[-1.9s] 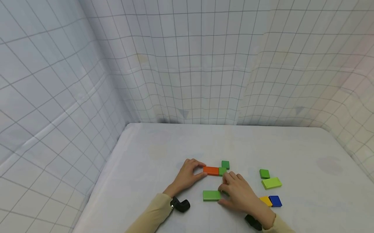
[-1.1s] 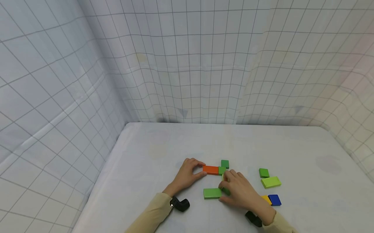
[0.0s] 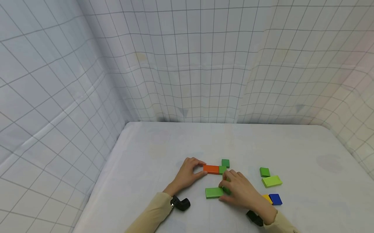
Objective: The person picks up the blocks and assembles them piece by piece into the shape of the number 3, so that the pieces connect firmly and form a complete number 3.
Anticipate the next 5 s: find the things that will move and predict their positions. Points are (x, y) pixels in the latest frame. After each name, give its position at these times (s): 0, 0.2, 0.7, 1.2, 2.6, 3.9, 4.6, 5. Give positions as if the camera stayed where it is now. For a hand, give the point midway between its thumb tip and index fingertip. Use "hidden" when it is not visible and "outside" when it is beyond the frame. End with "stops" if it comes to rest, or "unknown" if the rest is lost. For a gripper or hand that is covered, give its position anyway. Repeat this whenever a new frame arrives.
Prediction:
small yellow block: (267, 199) (267, 199) (266, 199) (266, 200) (238, 201) (207, 212) (197, 207) (195, 203)
right hand: (213, 194) (214, 194) (238, 188) (252, 201) (230, 203) (203, 214) (194, 209) (192, 206)

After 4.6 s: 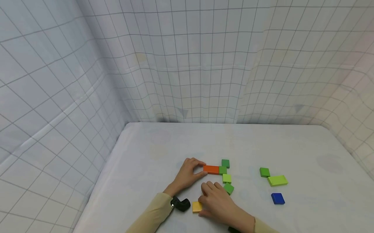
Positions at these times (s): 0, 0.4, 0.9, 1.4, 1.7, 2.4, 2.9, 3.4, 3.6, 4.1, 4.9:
small yellow block: (198, 207) (196, 204) (196, 201) (196, 195) (196, 195) (197, 193) stops
right hand: (194, 210) (192, 206) (192, 203) (192, 199) (192, 198) (193, 196) stops

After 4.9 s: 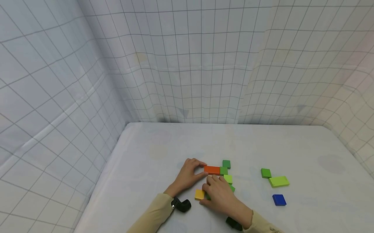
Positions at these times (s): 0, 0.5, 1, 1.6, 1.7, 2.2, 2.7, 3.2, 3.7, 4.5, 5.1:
right hand: (196, 197) (197, 197) (197, 196) (198, 196) (198, 196) (198, 196) (198, 196) (198, 196) (208, 195) (267, 191) (266, 200)

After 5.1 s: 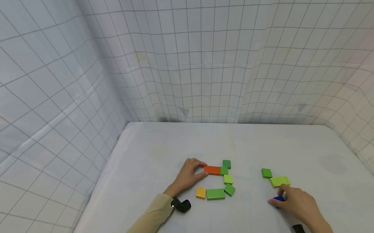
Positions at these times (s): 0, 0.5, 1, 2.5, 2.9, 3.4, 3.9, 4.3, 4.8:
small blue block: (279, 200) (259, 194) (246, 178) (240, 160) (233, 152) (231, 152) (227, 153) stops
right hand: (266, 200) (246, 197) (235, 180) (234, 161) (229, 154) (228, 152) (223, 154) stops

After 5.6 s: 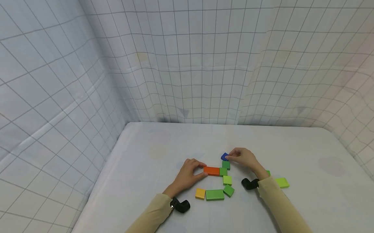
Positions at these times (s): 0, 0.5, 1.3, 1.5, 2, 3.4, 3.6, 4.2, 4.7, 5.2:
long lime green block: (281, 183) (281, 183) (281, 183) (277, 185) (279, 185) (271, 180) (270, 180) (272, 179) (276, 177) (270, 168)
small green block: (268, 173) (268, 173) (267, 174) (270, 175) (268, 176) (255, 174) stops
right hand: (222, 157) (223, 158) (253, 174) (259, 177) (262, 179) (266, 182) (267, 181) (269, 182) (273, 181) (267, 172)

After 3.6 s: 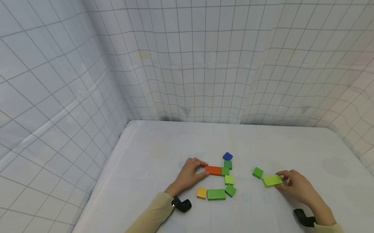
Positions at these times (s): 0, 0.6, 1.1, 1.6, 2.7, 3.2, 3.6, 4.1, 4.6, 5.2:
long lime green block: (272, 181) (274, 180) (278, 178) (272, 168) (241, 150) (239, 149) (232, 145) (223, 144) (218, 148) (217, 151)
right hand: (269, 181) (271, 182) (275, 181) (269, 172) (239, 154) (237, 151) (230, 147) (221, 145) (215, 147) (215, 149)

